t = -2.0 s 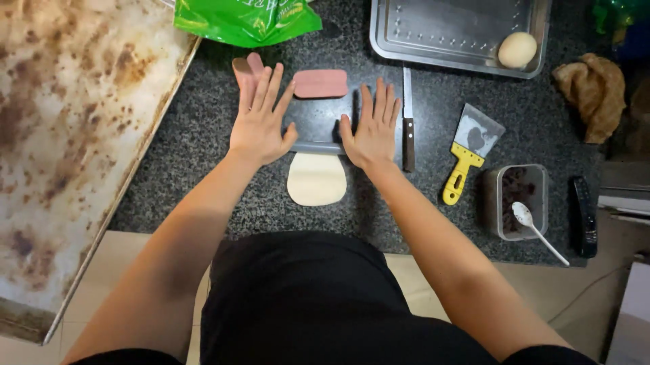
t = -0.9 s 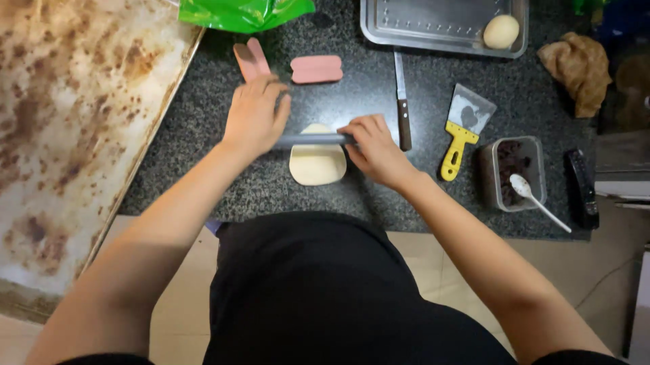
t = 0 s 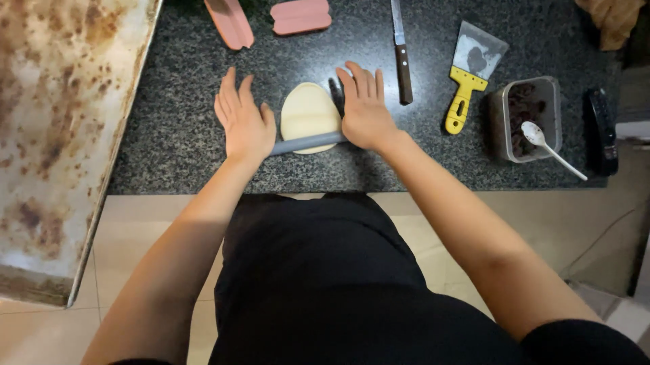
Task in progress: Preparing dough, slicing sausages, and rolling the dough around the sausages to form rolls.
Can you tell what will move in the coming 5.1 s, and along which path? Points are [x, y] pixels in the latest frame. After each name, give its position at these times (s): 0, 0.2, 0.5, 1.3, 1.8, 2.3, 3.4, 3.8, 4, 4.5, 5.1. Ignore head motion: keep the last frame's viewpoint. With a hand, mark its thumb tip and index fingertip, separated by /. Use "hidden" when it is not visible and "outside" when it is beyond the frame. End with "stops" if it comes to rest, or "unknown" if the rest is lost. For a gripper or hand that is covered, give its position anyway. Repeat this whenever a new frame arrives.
gray rolling pin: [307, 143] [305, 148] [304, 159] [317, 166] [319, 166] [309, 144] [330, 136] [338, 128] [337, 125] [337, 127] [348, 123]
flattened piece of dough: [310, 118] [310, 121] [306, 131] [312, 126] [309, 119] [308, 118] [309, 142] [315, 127] [315, 120] [308, 120] [310, 122]
left hand: [264, 108]/[246, 77] [262, 100]/[237, 75] [267, 117]/[241, 88] [281, 155]/[260, 115] [282, 159]/[264, 121] [273, 111]/[249, 62] [351, 92]/[358, 66] [357, 92]/[374, 73] [355, 90]/[384, 61] [357, 96]/[391, 56] [386, 95]/[423, 49]
right hand: [354, 110]/[349, 70] [351, 94]/[372, 69] [341, 111]/[361, 86] [350, 151]/[362, 118] [352, 156]/[361, 123] [346, 109]/[363, 69] [323, 166]/[344, 167] [332, 156]/[350, 154] [327, 153]/[353, 141] [332, 150]/[369, 138] [365, 145]/[409, 141]

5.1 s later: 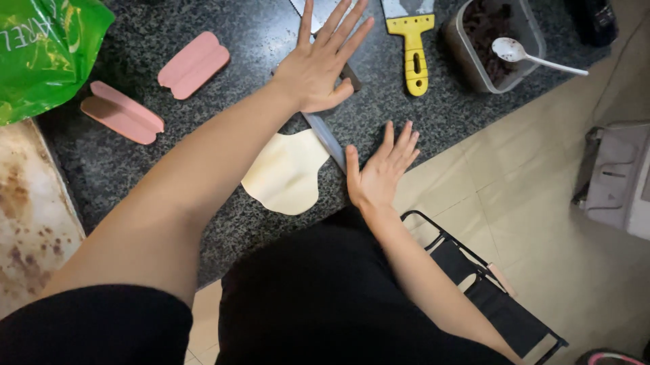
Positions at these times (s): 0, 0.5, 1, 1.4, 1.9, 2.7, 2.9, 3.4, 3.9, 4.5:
gray rolling pin: [322, 132] [333, 136] [343, 90] [266, 171] [242, 194] [230, 198] [226, 199] [217, 192] [205, 178] [298, 100]
flattened piece of dough: [283, 171] [279, 182] [279, 182] [279, 182] [271, 184] stops
left hand: [350, 85]/[372, 18] [365, 68]/[382, 0] [234, 17]/outside [226, 220]/[179, 213] [282, 203]/[226, 213] [259, 192]/[203, 223] [260, 190]/[193, 231] [259, 193]/[173, 227] [241, 208]/[224, 212] [232, 203]/[193, 184]
right hand: [349, 147]/[393, 123] [377, 150]/[399, 133] [364, 150]/[371, 128] [286, 132]/[257, 141] [241, 159]/[234, 176] [178, 189]/[164, 189] [170, 192]/[157, 190] [158, 186]/[144, 175] [150, 148]/[146, 139] [351, 107]/[348, 90]

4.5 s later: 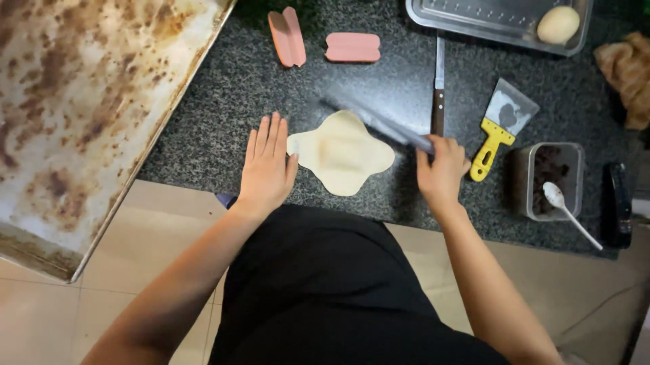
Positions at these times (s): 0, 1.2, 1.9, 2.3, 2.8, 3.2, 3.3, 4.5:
gray rolling pin: [384, 124] [409, 97] [423, 100] stops
left hand: [294, 156]/[283, 123] [288, 142]/[287, 136] [300, 132]/[301, 119] [278, 23]/outside [292, 1]/outside outside outside [328, 22]/[328, 5]
right hand: [417, 152]/[422, 140] [417, 145]/[434, 135] [379, 139]/[380, 131] [348, 99]/[346, 91] [320, 42]/[315, 44] [308, 2]/[301, 16] [314, 2]/[307, 16] [349, 23]/[339, 24]

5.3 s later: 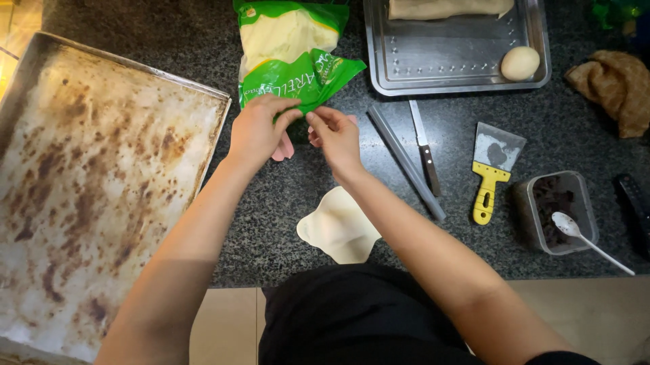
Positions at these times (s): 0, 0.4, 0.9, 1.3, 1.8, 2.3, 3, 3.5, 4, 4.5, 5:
left hand: [296, 114]/[297, 104] [274, 111]/[280, 102] [274, 112]/[275, 100] [277, 111]/[279, 101] [278, 110]/[280, 99] [282, 110]/[282, 99] [282, 109]/[282, 100] [286, 119]/[289, 108] [289, 120]/[289, 122] [285, 128]/[286, 116] [284, 122]/[278, 119]
right hand: [311, 115]/[308, 113] [296, 113]/[291, 115] [291, 106]/[286, 110] [287, 108]/[284, 112] [290, 108]/[285, 109] [292, 107]/[286, 108] [291, 107]/[285, 109] [294, 113]/[292, 116] [297, 120]/[297, 123] [293, 121]/[292, 123] [293, 117]/[291, 119]

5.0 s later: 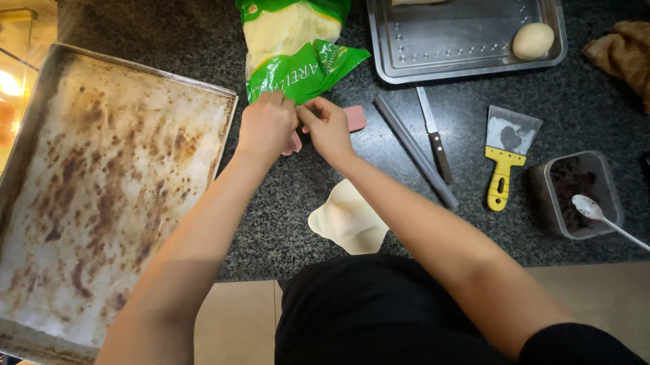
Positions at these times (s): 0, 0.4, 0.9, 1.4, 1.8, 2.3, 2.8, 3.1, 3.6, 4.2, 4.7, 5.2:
left hand: [290, 114]/[285, 112] [289, 115]/[284, 113] [290, 117]/[289, 115] [299, 123]/[292, 120] [296, 113]/[296, 120] [298, 115]/[293, 116] [292, 110]/[290, 113] [290, 103]/[287, 104] [302, 114]/[308, 109] [299, 109]/[300, 104] [305, 107]/[300, 115] [303, 110]/[298, 113]
right hand: [299, 109]/[298, 111] [299, 107]/[299, 113] [297, 107]/[296, 121] [302, 114]/[299, 123] [300, 110]/[300, 117] [305, 106]/[304, 108] [302, 102]/[303, 108] [307, 118]/[308, 116] [303, 114]/[307, 116] [300, 111]/[304, 112] [311, 97]/[313, 104] [312, 95]/[311, 102]

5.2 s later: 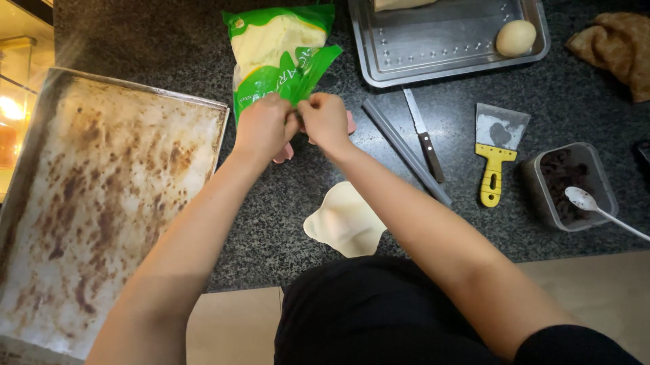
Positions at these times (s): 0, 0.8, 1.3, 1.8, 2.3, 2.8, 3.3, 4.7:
green bag of mozzarella: [280, 59] [278, 58] [278, 58] [279, 60] [265, 59] [256, 45] [239, 30] [250, 50]
left hand: [291, 116]/[286, 120] [296, 113]/[286, 113] [295, 117]/[282, 113] [280, 103]/[274, 113] [238, 33]/[225, 35] [220, 49]/[217, 39] [206, 36]/[205, 31] [217, 70]/[228, 67]
right hand: [300, 102]/[300, 109] [303, 100]/[299, 103] [297, 104]/[298, 108] [304, 99]/[305, 108] [295, 104]/[295, 95] [273, 91]/[271, 83] [234, 63]/[244, 57] [259, 83]/[264, 80]

